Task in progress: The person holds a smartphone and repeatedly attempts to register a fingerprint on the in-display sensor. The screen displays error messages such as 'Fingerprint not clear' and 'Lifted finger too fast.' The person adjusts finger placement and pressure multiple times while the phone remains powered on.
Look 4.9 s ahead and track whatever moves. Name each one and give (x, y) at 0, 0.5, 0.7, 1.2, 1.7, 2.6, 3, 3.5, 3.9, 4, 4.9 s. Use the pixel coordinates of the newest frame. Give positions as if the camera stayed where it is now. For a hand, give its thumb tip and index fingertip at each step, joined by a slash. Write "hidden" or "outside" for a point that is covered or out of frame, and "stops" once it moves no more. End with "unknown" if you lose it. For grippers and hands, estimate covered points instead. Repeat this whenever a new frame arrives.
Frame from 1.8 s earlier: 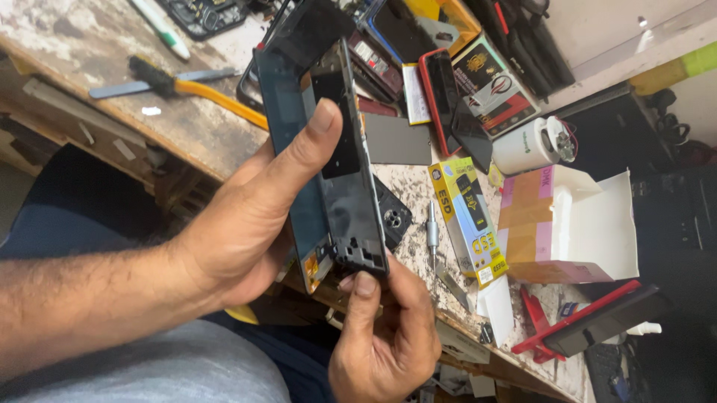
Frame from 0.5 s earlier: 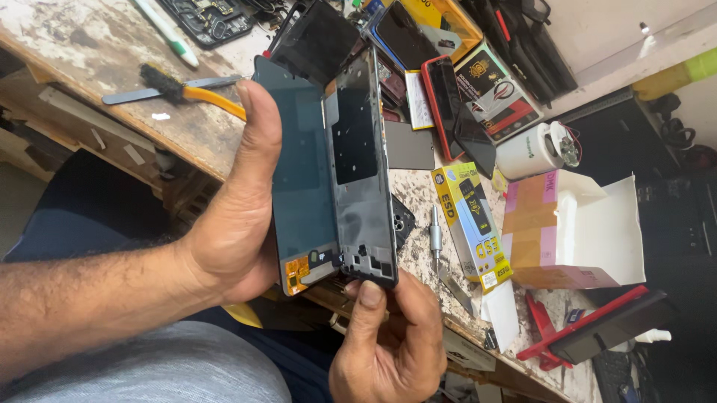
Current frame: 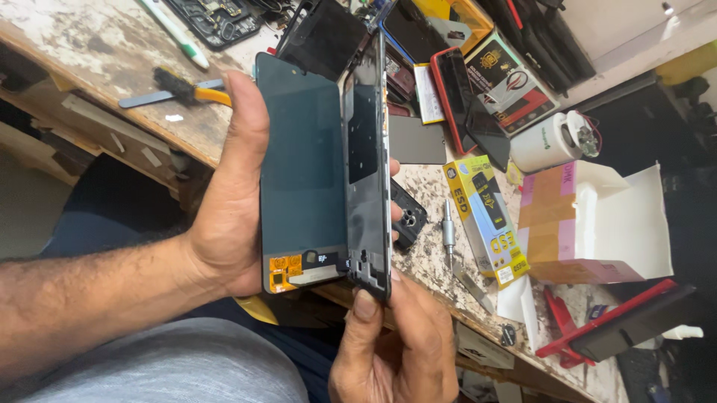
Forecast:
black smartphone with loose display: (334, 177) (325, 177) (318, 179) (318, 179) (329, 178) (316, 171) (313, 168) (312, 180) (311, 183) (312, 183) (380, 164)
left hand: (223, 60)/(372, 119) (206, 75)/(368, 120) (206, 74)/(364, 128) (201, 81)/(365, 126) (195, 57)/(386, 130) (280, 107)/(373, 140) (319, 121)/(373, 135) (313, 117)/(375, 137) (288, 121)/(386, 145) (278, 114)/(386, 146) (350, 189)/(371, 110)
right hand: (369, 287)/(394, 277) (353, 296)/(384, 278) (346, 292)/(372, 276) (333, 302)/(363, 290) (333, 319)/(368, 315) (296, 285)/(319, 273) (297, 276)/(321, 255) (290, 279)/(312, 261) (286, 282)/(303, 264) (287, 281)/(302, 263) (381, 249)/(381, 226)

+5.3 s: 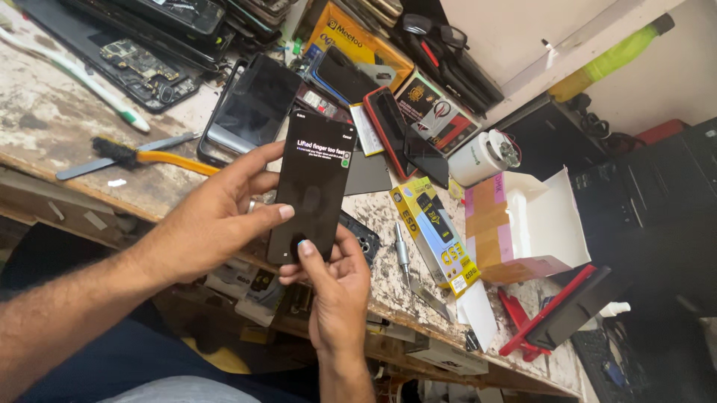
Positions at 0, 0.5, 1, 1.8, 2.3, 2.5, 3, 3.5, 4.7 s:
left hand: (284, 212)/(294, 146) (277, 207)/(290, 147) (278, 211)/(288, 147) (275, 211)/(289, 150) (275, 229)/(283, 155) (278, 224)/(286, 151) (275, 221)/(282, 151) (277, 222)/(285, 151) (280, 211)/(292, 169)
right hand: (306, 244)/(315, 221) (301, 239)/(310, 224) (304, 241)/(313, 221) (302, 241)/(310, 224) (310, 241)/(318, 218) (302, 250)/(311, 217) (319, 235)/(306, 223) (299, 232)/(306, 221) (327, 227)/(309, 224)

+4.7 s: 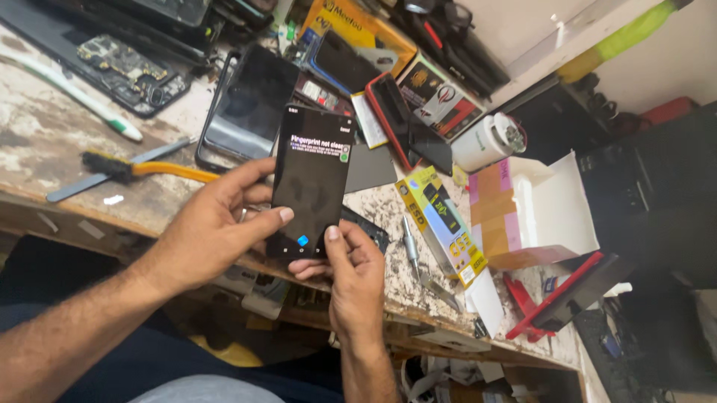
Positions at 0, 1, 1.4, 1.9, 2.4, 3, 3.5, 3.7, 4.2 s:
black smartphone with loose display: (310, 185) (306, 186) (304, 187) (315, 207) (304, 202) (240, 156) (240, 163) (245, 164) (243, 169)
left hand: (284, 216)/(294, 169) (281, 217)/(287, 165) (277, 214)/(283, 164) (282, 234)/(297, 184) (304, 190)/(343, 205) (182, 125)/(283, 145) (176, 131)/(282, 152) (185, 134)/(286, 150) (184, 131)/(286, 149)
right hand: (333, 228)/(315, 224) (304, 236)/(311, 226) (328, 233)/(315, 218) (339, 220)/(333, 216) (336, 214)/(326, 218) (228, 286)/(261, 230) (220, 278)/(246, 226) (223, 276)/(247, 229) (224, 273)/(246, 228)

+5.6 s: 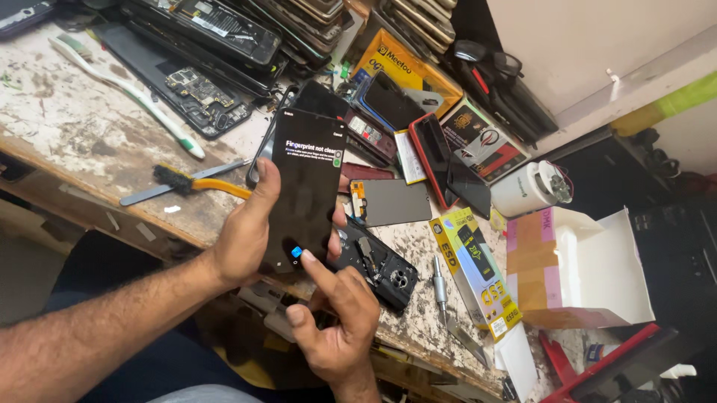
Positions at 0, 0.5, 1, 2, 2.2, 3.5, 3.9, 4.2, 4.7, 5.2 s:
left hand: (260, 158)/(338, 184) (259, 152)/(340, 178) (250, 155)/(341, 184) (249, 155)/(343, 188) (247, 154)/(342, 186) (260, 163)/(342, 186) (249, 160)/(335, 181) (246, 155)/(333, 176) (240, 151)/(329, 175) (240, 157)/(328, 177)
right hand: (288, 303)/(307, 255) (282, 294)/(295, 250) (277, 303)/(296, 256) (281, 311)/(302, 261) (281, 311)/(302, 261) (356, 309)/(364, 318) (245, 333)/(303, 331) (248, 317)/(292, 322) (244, 318)/(292, 325) (252, 318)/(298, 329)

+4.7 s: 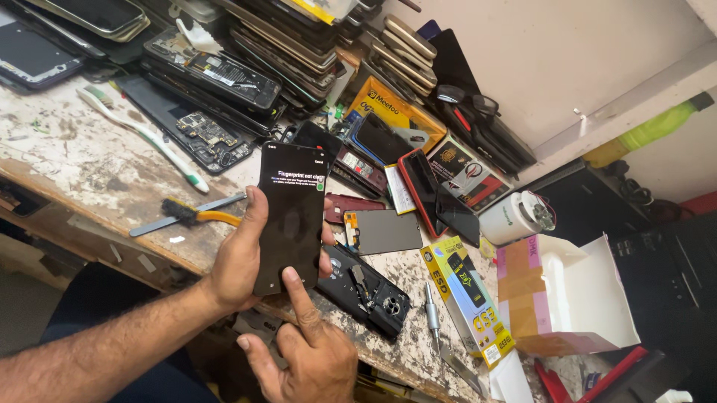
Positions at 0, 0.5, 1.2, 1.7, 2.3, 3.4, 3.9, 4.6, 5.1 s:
left hand: (246, 186)/(325, 206) (246, 191)/(323, 208) (246, 191)/(326, 207) (249, 193)/(325, 211) (250, 191)/(326, 211) (273, 206)/(327, 203) (264, 202)/(321, 199) (256, 199)/(316, 196) (262, 202)/(319, 200)
right hand: (244, 342)/(289, 349) (252, 340)/(295, 352) (246, 344)/(278, 343) (257, 344)/(289, 353) (316, 322)/(337, 294) (313, 325)/(330, 286) (301, 324)/(328, 285) (295, 321)/(328, 282) (295, 319)/(329, 280)

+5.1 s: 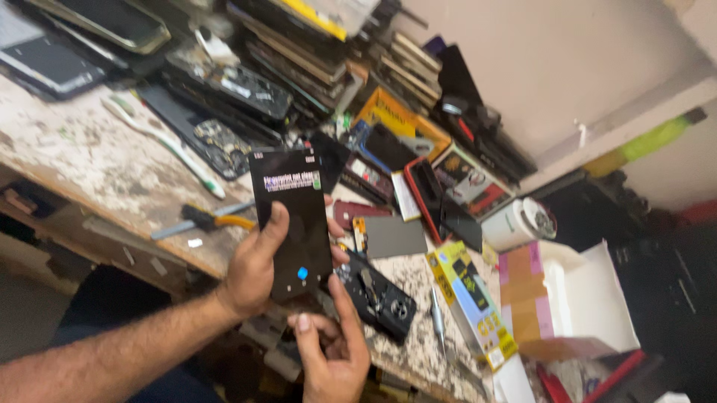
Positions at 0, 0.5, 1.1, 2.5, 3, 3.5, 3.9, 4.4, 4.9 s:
black smartphone with loose display: (292, 224) (300, 220) (308, 230) (314, 236) stops
left hand: (275, 204)/(328, 202) (281, 210)/(333, 204) (300, 234)/(341, 215) (325, 265)/(344, 237) (324, 271)/(347, 245) (322, 269)/(345, 245) (321, 272)/(345, 252) (320, 272)/(344, 255) (316, 273)/(343, 248)
right hand: (303, 318)/(336, 281) (308, 320)/(337, 279) (334, 299)/(342, 285) (346, 263)/(349, 258) (305, 321)/(325, 290) (283, 333)/(309, 289) (282, 335)/(308, 292) stops

